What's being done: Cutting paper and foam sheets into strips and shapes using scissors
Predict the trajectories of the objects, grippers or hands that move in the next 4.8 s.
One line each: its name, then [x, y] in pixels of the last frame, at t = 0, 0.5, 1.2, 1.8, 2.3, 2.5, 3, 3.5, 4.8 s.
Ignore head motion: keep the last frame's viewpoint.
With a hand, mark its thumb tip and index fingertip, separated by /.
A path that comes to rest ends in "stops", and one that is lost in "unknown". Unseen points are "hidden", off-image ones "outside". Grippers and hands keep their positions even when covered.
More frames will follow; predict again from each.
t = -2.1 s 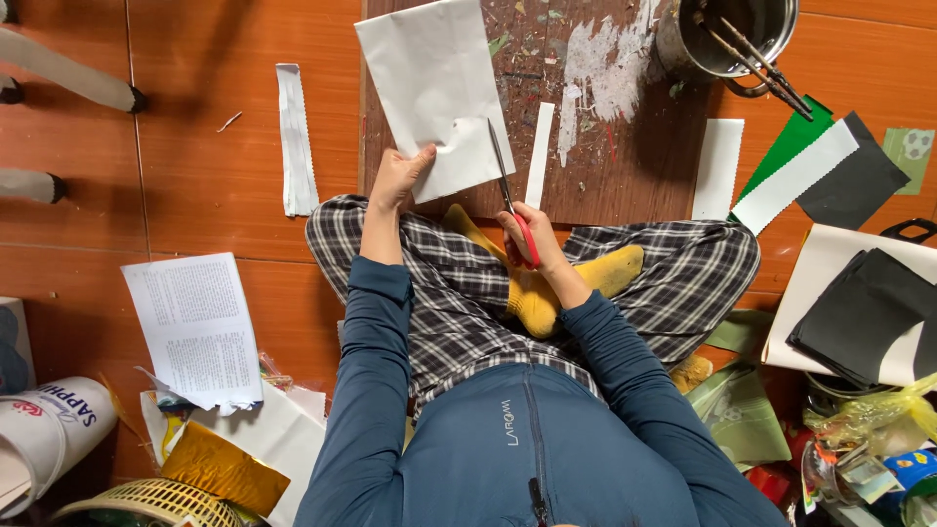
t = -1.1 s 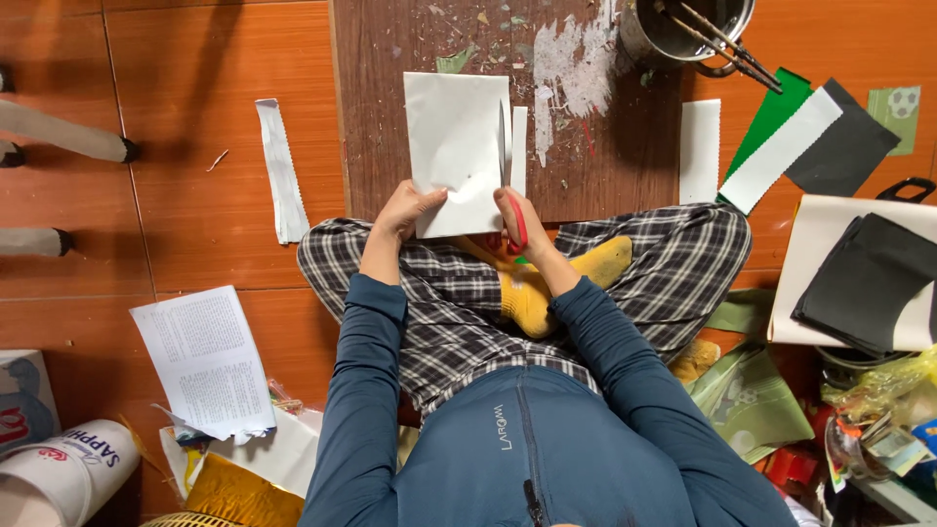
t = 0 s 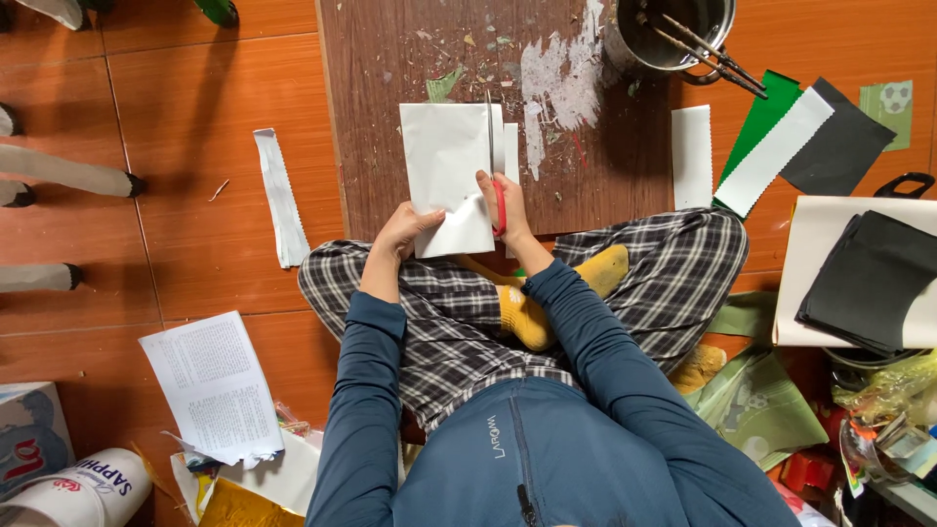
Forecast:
red-handled scissors: [493, 176] [499, 221] [487, 220] [486, 224] [486, 215] [485, 217] [486, 185] [489, 167] [694, 118]
folded white paper sheet: [448, 177] [385, 133] [402, 136] [399, 134] [428, 147] [426, 148] [436, 151] [447, 165] [698, 94]
narrow white paper strip: [498, 139] [524, 139] stops
narrow white paper strip: hidden hidden hidden hidden hidden hidden hidden [491, 125] [588, 88]
left hand: [446, 212]/[439, 209] [411, 172]/[407, 175] [419, 175]/[417, 185] [417, 174]/[415, 186] [438, 184]/[432, 190] [438, 185]/[432, 190] [448, 191]/[441, 192] [455, 200]/[446, 199] [646, 74]/[641, 53]
right hand: [478, 171]/[482, 193] [486, 234]/[486, 225] [477, 233]/[479, 227] [477, 231]/[482, 238] [475, 214]/[477, 232] [477, 215]/[480, 232] [472, 183]/[472, 203] [476, 160]/[476, 185] [685, 140]/[688, 121]

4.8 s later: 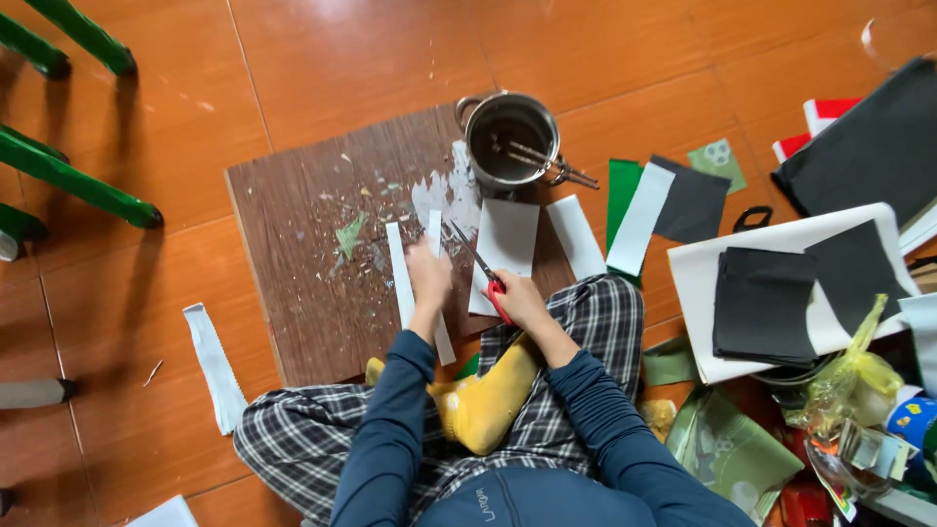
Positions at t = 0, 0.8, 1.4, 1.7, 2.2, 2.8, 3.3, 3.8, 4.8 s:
red-handled scissors: [488, 274] [466, 282] [467, 288] [455, 348] [413, 480] [405, 487] [394, 508] [419, 412] [388, 452]
narrow white paper strip: [400, 274] [393, 298] [384, 316] [355, 354] [309, 421] [320, 448] [333, 512] [386, 465] [240, 434]
left hand: [442, 251]/[433, 237] [390, 251]/[372, 249] [377, 271]/[369, 270] [342, 340]/[331, 337] [303, 414]/[295, 401] [336, 450]/[293, 394] [351, 465]/[355, 492] [382, 443]/[394, 446] [238, 435]/[260, 412]
right hand: [485, 292]/[486, 276] [467, 305]/[466, 285] [465, 303]/[465, 285] [453, 369]/[446, 345] [438, 523]/[403, 474] [426, 526]/[396, 487] outside/[381, 503] [411, 452]/[404, 419] [391, 489]/[384, 454]

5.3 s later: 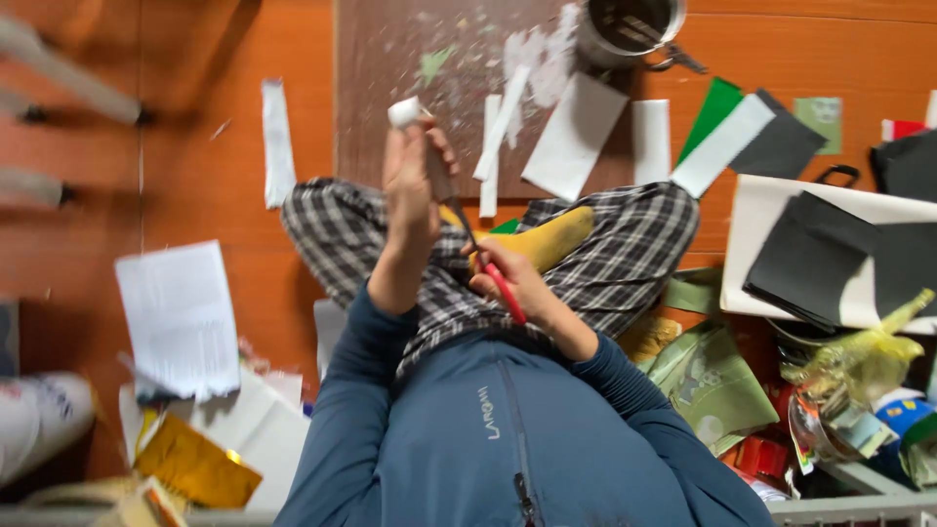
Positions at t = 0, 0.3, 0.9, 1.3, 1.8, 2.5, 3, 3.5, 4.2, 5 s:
red-handled scissors: [477, 249] [480, 246] [477, 249] [481, 248] [491, 253] [494, 241] [501, 240] [504, 215] [490, 237] [484, 233]
narrow white paper strip: [422, 135] [427, 128] [396, 118] [417, 156] [452, 200] [471, 213] [490, 241] [489, 220] [436, 129] [432, 127]
left hand: [410, 125]/[427, 118] [420, 134]/[446, 128] [398, 130]/[423, 124] [393, 126]/[418, 123] [405, 134]/[427, 133] [437, 139]/[440, 138] [472, 162]/[471, 162] [495, 178]/[494, 184] [412, 103]/[441, 110] [416, 102]/[449, 108]
right hand: [466, 281]/[468, 253] [467, 270]/[467, 245] [464, 269]/[466, 254] [469, 260]/[470, 247] [464, 258]/[471, 250] [467, 253]/[476, 245] [479, 241]/[482, 236] [491, 219]/[493, 217] [479, 253]/[476, 246] [470, 251]/[471, 237]

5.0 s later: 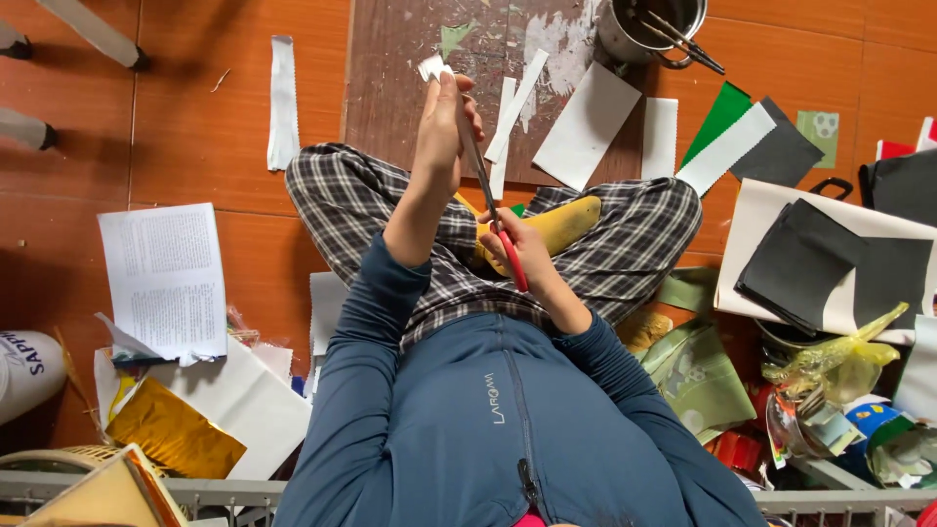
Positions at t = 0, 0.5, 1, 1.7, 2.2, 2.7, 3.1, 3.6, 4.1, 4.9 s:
red-handled scissors: [495, 220] [498, 221] [499, 226] [500, 225] [506, 227] [508, 218] [512, 222] [514, 215] [567, 172] [543, 178]
narrow white paper strip: [454, 105] [473, 111] [476, 120] [491, 131] [480, 138] [498, 164] [508, 157] [523, 191] [408, 184] [292, 109]
left hand: [441, 77]/[473, 87] [435, 80]/[457, 87] [424, 90]/[451, 99] [430, 93]/[470, 112] [466, 107]/[460, 106] [492, 134]/[489, 136] [490, 131]/[488, 129] [503, 153]/[499, 154] [495, 184]/[491, 181] [325, 149]/[315, 135]
right hand: [480, 237]/[480, 222] [479, 233]/[491, 229] [481, 236]/[493, 233] [475, 232]/[490, 227] [481, 231]/[502, 240] [480, 227]/[494, 219] [484, 230]/[501, 228] [487, 221]/[505, 219] [539, 191]/[548, 172] [523, 180]/[530, 170]

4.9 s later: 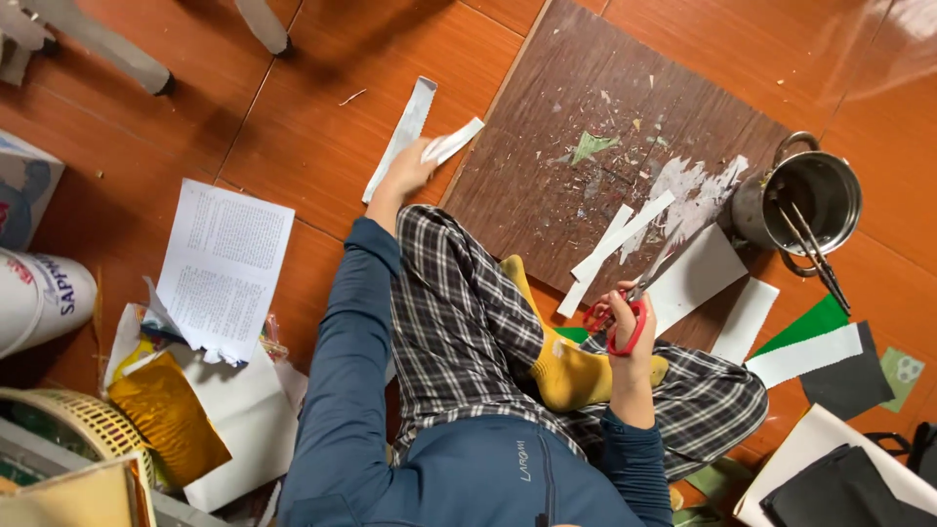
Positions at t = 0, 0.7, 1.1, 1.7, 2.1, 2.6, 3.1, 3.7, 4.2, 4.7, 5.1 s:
red-handled scissors: [632, 296] [647, 313] [619, 301] [623, 291] [637, 286] [628, 284] [628, 282] [633, 307] [632, 303] stops
narrow white paper strip: [624, 234] [624, 234] [654, 228] [638, 244] [644, 250] [639, 251] [641, 260] [688, 270] [679, 268] [685, 271] [696, 263]
narrow white paper strip: [451, 143] [506, 127] stops
left hand: [441, 161]/[438, 144] [473, 175]/[464, 152] [604, 234]/[611, 212] [621, 215]/[620, 198] [636, 199]/[637, 183] [633, 205]/[636, 187] [648, 199]/[649, 197] [641, 200]/[643, 193] [635, 207]/[642, 204] stops
right hand: [613, 289]/[623, 280] [632, 305]/[631, 300] [617, 297]/[609, 291] [612, 284]/[607, 279] [626, 280]/[620, 278] [620, 274]/[613, 272] [620, 272]/[614, 269] [626, 329]/[608, 298] [631, 326]/[607, 291] [631, 325]/[607, 292] [636, 321]/[608, 290]

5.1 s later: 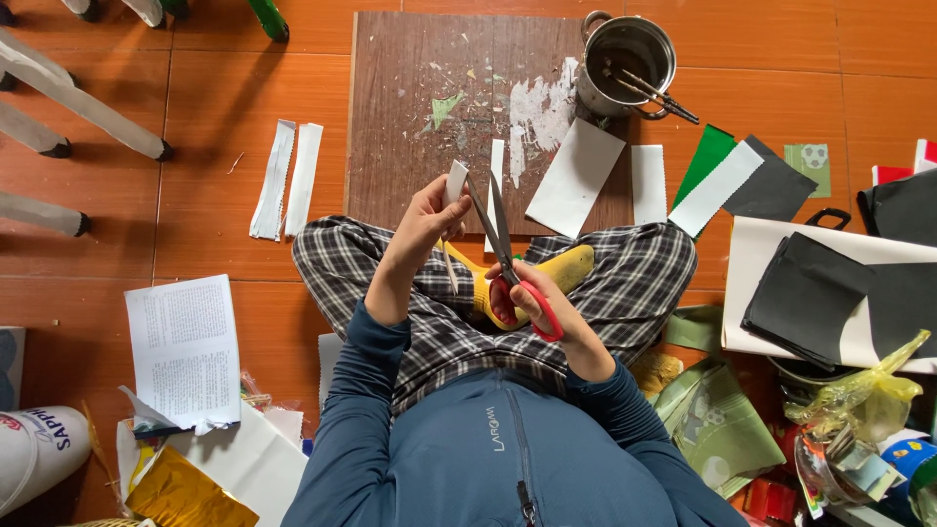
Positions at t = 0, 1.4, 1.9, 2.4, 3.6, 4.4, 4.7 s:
red-handled scissors: [508, 271] [534, 251] [479, 279] [478, 279] [481, 282] [495, 263] [498, 263]
narrow white paper strip: [448, 222] [461, 154] [431, 166] [412, 162] [449, 232] [484, 259] [489, 265]
left hand: [467, 198]/[467, 194] [474, 191]/[478, 191] [414, 157]/[446, 154] [401, 157]/[432, 161] [406, 157]/[432, 165] [478, 196]/[475, 201] [485, 203]/[484, 206]
right hand: [515, 289]/[488, 276] [523, 252]/[516, 243] [465, 297]/[466, 272] [461, 298]/[466, 276] [463, 295]/[471, 284] [472, 266]/[477, 263] [481, 268]/[486, 263]

